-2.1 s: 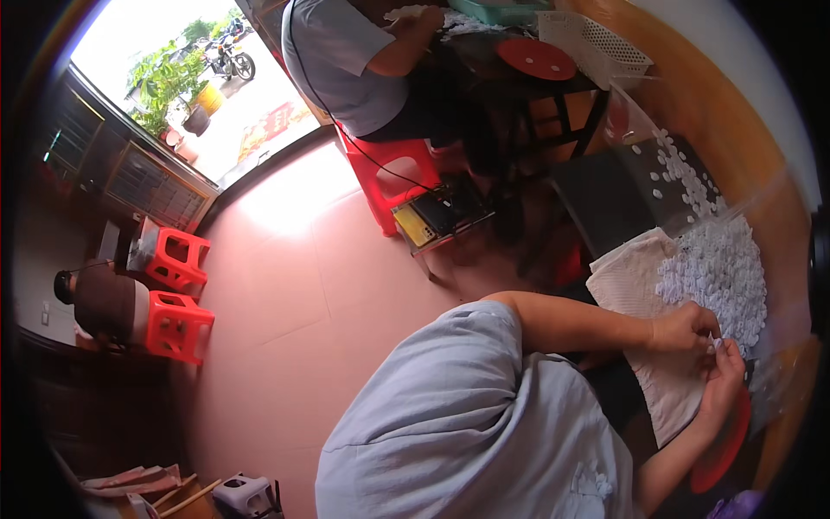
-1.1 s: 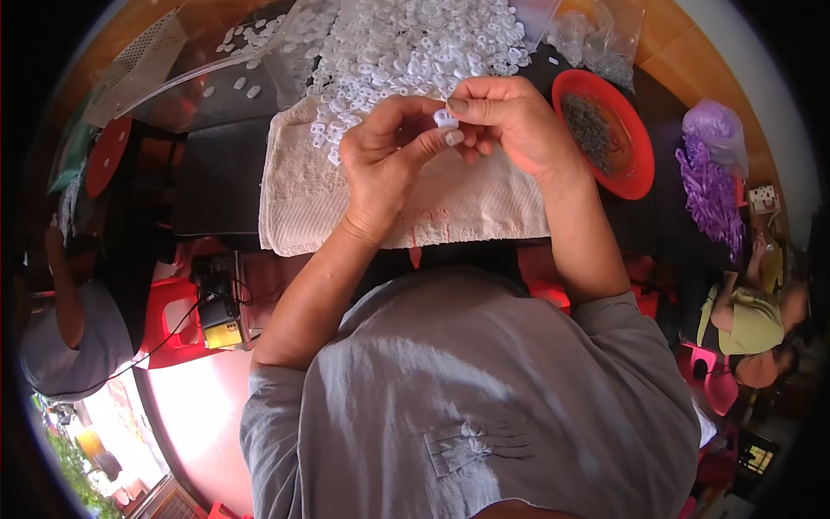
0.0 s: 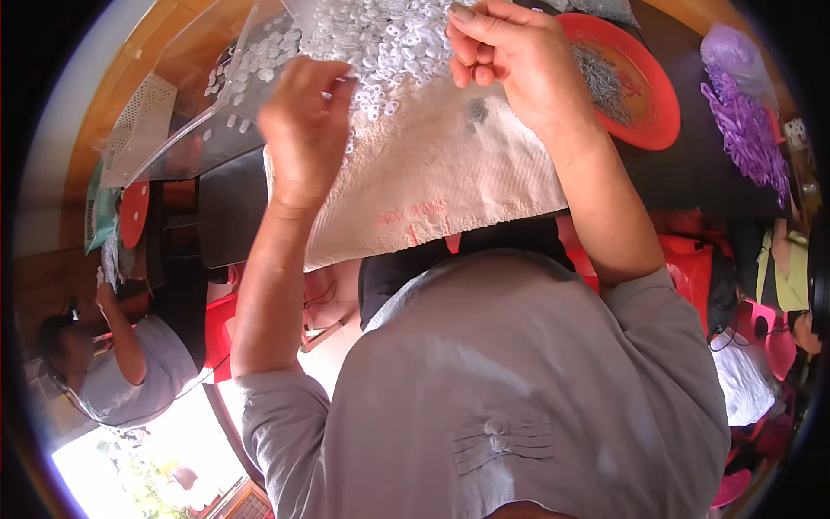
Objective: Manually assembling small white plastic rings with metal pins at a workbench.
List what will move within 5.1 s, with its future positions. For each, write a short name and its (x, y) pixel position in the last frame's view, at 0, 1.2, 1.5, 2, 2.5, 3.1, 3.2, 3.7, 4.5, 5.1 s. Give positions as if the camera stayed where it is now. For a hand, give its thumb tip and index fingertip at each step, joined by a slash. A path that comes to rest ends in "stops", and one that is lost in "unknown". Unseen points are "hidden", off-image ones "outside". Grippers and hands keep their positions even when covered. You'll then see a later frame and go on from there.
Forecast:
white plastic ring: hidden hidden hidden (410, 134) (402, 124) (391, 112) (392, 111) (389, 113) (387, 117) (387, 123)
left hand: (348, 80)/(344, 73) (422, 98)/(428, 103) (407, 98)/(414, 102) (396, 115)/(393, 115) (409, 125)/(404, 117) (383, 113)/(389, 111) (384, 113)/(389, 112) (386, 115)/(391, 112) (383, 117)/(386, 118) (386, 122)/(386, 119)
right hand: (460, 10)/(466, 38) (451, 90)/(447, 89) (436, 97)/(433, 94) (413, 88)/(412, 82) (417, 86)/(418, 84) (413, 97)/(411, 97) (412, 98)/(411, 98) (412, 99)/(411, 97) (411, 103)/(407, 97) (407, 114)/(405, 116)

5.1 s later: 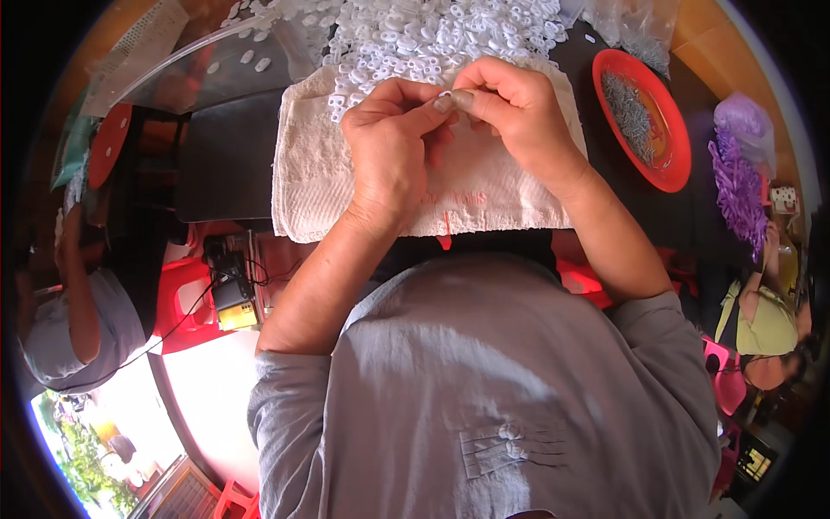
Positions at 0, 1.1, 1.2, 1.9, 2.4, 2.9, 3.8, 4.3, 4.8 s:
white plastic ring: hidden hidden hidden hidden hidden (486, 25) (453, 89) stops
right hand: (464, 96)/(461, 97) (460, 99)/(458, 101) (461, 96)/(459, 96) (459, 96)/(458, 98) (508, 25)/(510, 25) (490, 27)/(492, 19) (461, 88)/(451, 87) (462, 86)/(446, 87) (464, 91)/(453, 92)

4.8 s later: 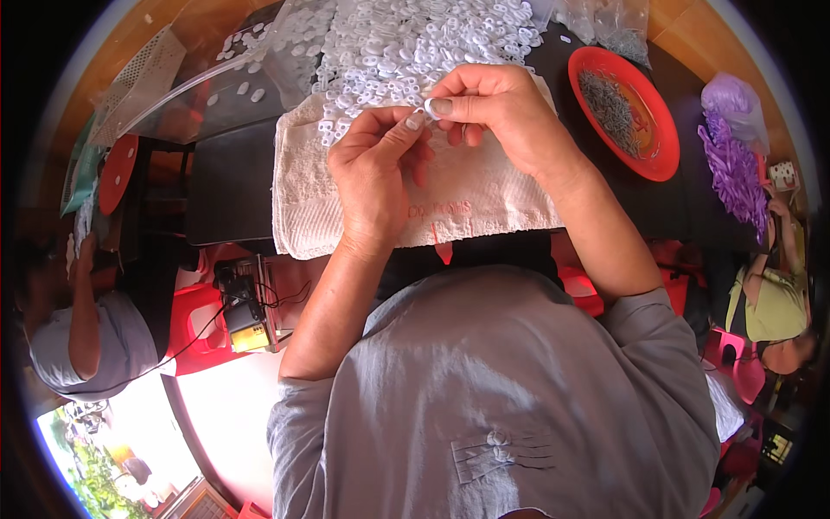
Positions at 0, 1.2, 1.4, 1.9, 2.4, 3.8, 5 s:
white plastic ring: (418, 117) (388, 116) (385, 119) (393, 120) (414, 117) (423, 127) (424, 124)
left hand: (413, 117)/(414, 120) (385, 113)/(389, 114) (385, 115)/(387, 115) (390, 115)/(393, 115) (411, 118)/(414, 113) (422, 127)/(426, 129) (422, 125)/(423, 128)
right hand: (439, 106)/(430, 107) (454, 128)/(456, 125) (452, 132)/(451, 129) (450, 143)/(449, 142) (437, 107)/(446, 119) (429, 109)/(430, 121) (430, 106)/(435, 121)

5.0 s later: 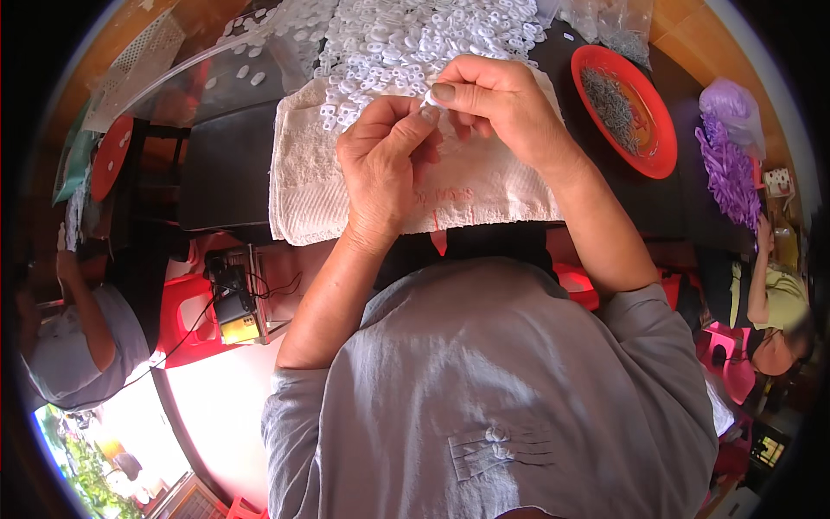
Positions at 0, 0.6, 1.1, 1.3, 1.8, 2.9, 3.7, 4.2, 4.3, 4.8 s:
white plastic ring: (429, 110) (392, 104) (392, 106) (387, 104) hidden hidden hidden hidden hidden hidden
white plastic ring: (432, 97) hidden hidden hidden (455, 120) hidden hidden hidden hidden hidden
left hand: (427, 111)/(427, 114) (389, 99)/(389, 97) (389, 101)/(391, 98) (387, 100)/(390, 97) (457, 135)/(454, 109) unknown
right hand: (436, 92)/(441, 108) (456, 114)/(458, 106) (465, 125)/(450, 118) (460, 126)/(452, 120) (457, 112)/(468, 127) (519, 59)/(511, 72) (491, 73)/(489, 70) (493, 55)/(489, 49) (497, 53)/(494, 48) (491, 66)/(477, 56)

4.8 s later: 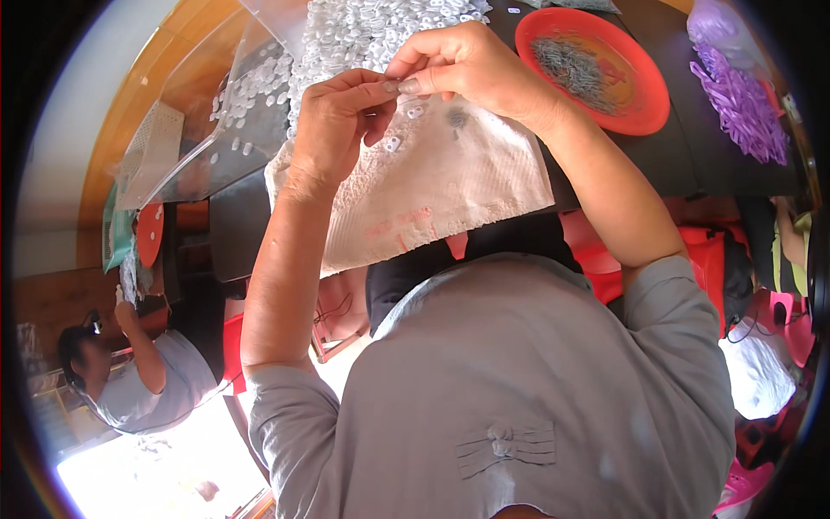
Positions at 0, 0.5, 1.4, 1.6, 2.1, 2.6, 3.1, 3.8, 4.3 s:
white plastic ring: (392, 143) (392, 143) (372, 137) (376, 133) (377, 129) (378, 141) (375, 134) stops
small metal pin: hidden (386, 97) (391, 93) (387, 105) (388, 119) hidden hidden hidden hidden
left hand: (389, 84)/(395, 89) (384, 111)/(385, 118) (371, 138)/(372, 136) (374, 134)/(377, 131) (376, 129)/(381, 127) (377, 137)/(377, 135) (379, 135)/(379, 131) (379, 130)/(380, 129) (386, 130)/(387, 131)
right hand: (410, 84)/(396, 80) (395, 90)/(393, 89) (403, 91)/(400, 93) (400, 102)/(395, 106) (394, 115)/(397, 116) (390, 131)/(392, 133) (398, 121)/(397, 125) (397, 114)/(399, 112) (389, 112)/(395, 118)

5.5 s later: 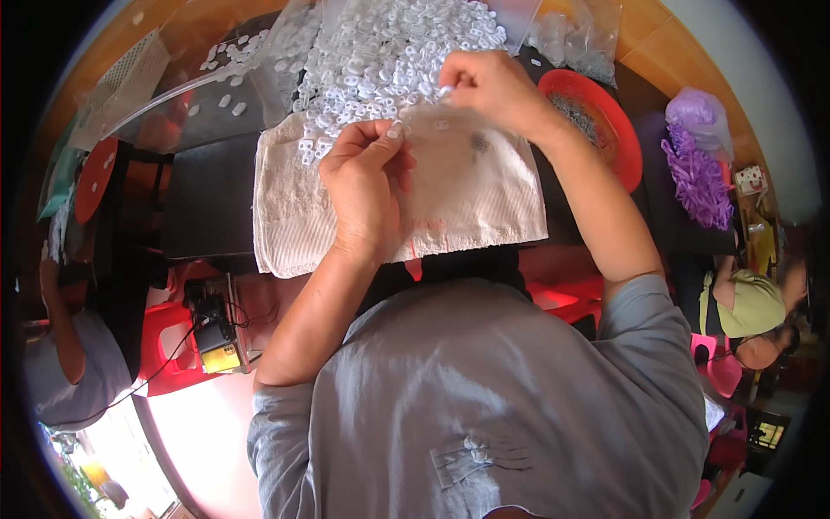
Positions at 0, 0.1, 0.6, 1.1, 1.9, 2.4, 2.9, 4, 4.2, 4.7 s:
white plastic ring: (445, 92) (434, 125) (439, 125) (439, 125) (429, 116) (422, 110) (414, 122) (420, 142) (415, 154) hidden
right hand: (452, 101)/(454, 88) (439, 120)/(435, 108) (460, 112)/(455, 109) (476, 127)/(470, 119) (454, 156)/(454, 149) (428, 109)/(427, 113) (421, 122)/(419, 123) (424, 143)/(430, 141) (437, 161)/(429, 150) (433, 165)/(431, 164)

